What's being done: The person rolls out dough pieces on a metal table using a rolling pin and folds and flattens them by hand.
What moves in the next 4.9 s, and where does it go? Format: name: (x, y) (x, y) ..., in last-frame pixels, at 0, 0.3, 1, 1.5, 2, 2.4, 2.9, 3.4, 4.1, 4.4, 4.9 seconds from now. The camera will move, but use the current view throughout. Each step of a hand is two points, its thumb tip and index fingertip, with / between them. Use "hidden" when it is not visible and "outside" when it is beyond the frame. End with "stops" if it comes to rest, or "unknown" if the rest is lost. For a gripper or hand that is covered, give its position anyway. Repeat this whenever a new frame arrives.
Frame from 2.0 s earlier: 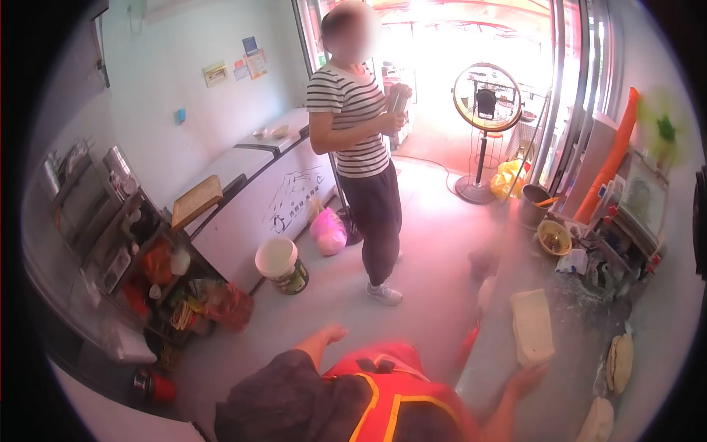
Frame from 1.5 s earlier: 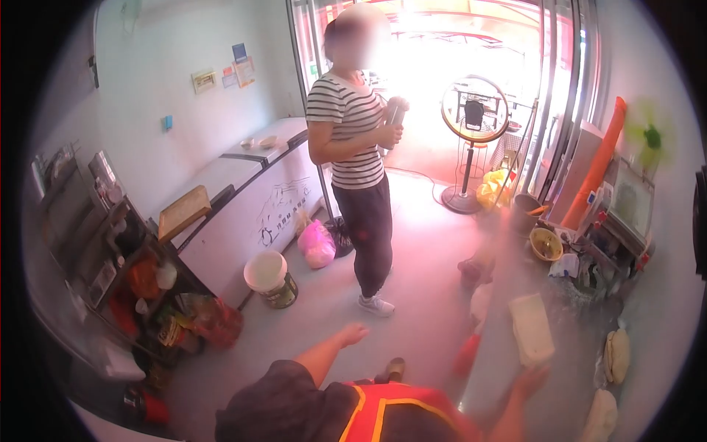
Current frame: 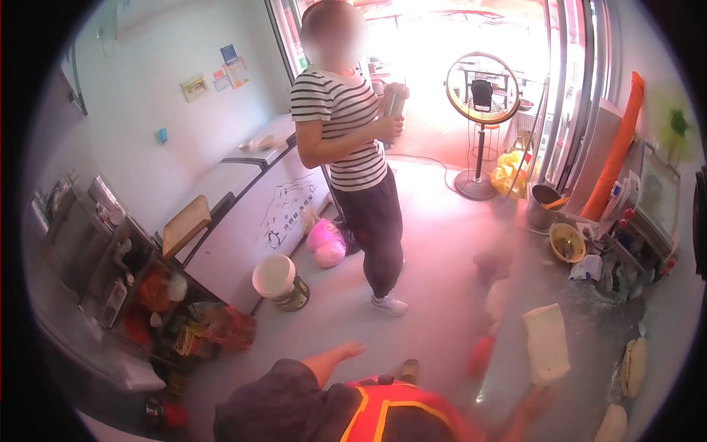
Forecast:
left hand: (366, 348)/(361, 347) (371, 345)/(368, 345) (390, 343)/(386, 343) (378, 350)/(372, 348) (384, 346)/(379, 344) (383, 348)/(378, 348) stops

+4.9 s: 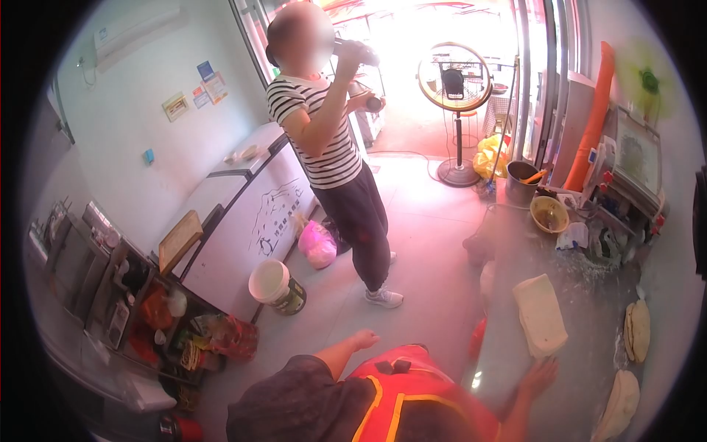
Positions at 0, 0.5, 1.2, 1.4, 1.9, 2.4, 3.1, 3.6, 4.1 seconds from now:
left hand: (379, 339)/(376, 340) (379, 340)/(376, 341) (379, 341)/(376, 341) (380, 341)/(377, 339) (377, 340)/(374, 341) (374, 340)/(372, 341) (378, 340)/(374, 343) (387, 284)/(371, 258) (388, 320)/(388, 304)

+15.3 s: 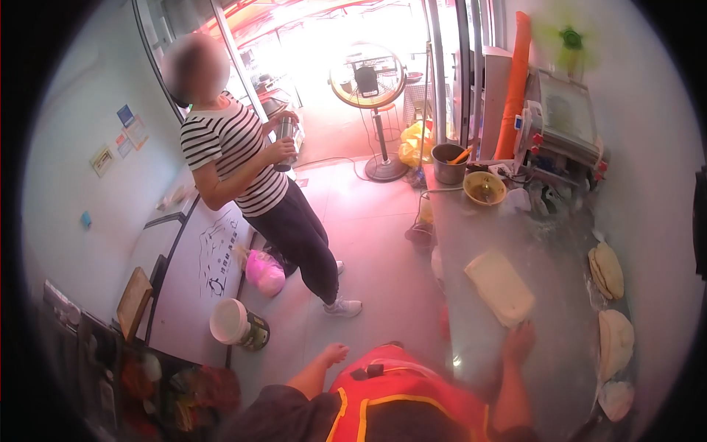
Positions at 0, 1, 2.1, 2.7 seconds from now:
left hand: (348, 347)/(349, 353) (335, 341)/(334, 346) stops

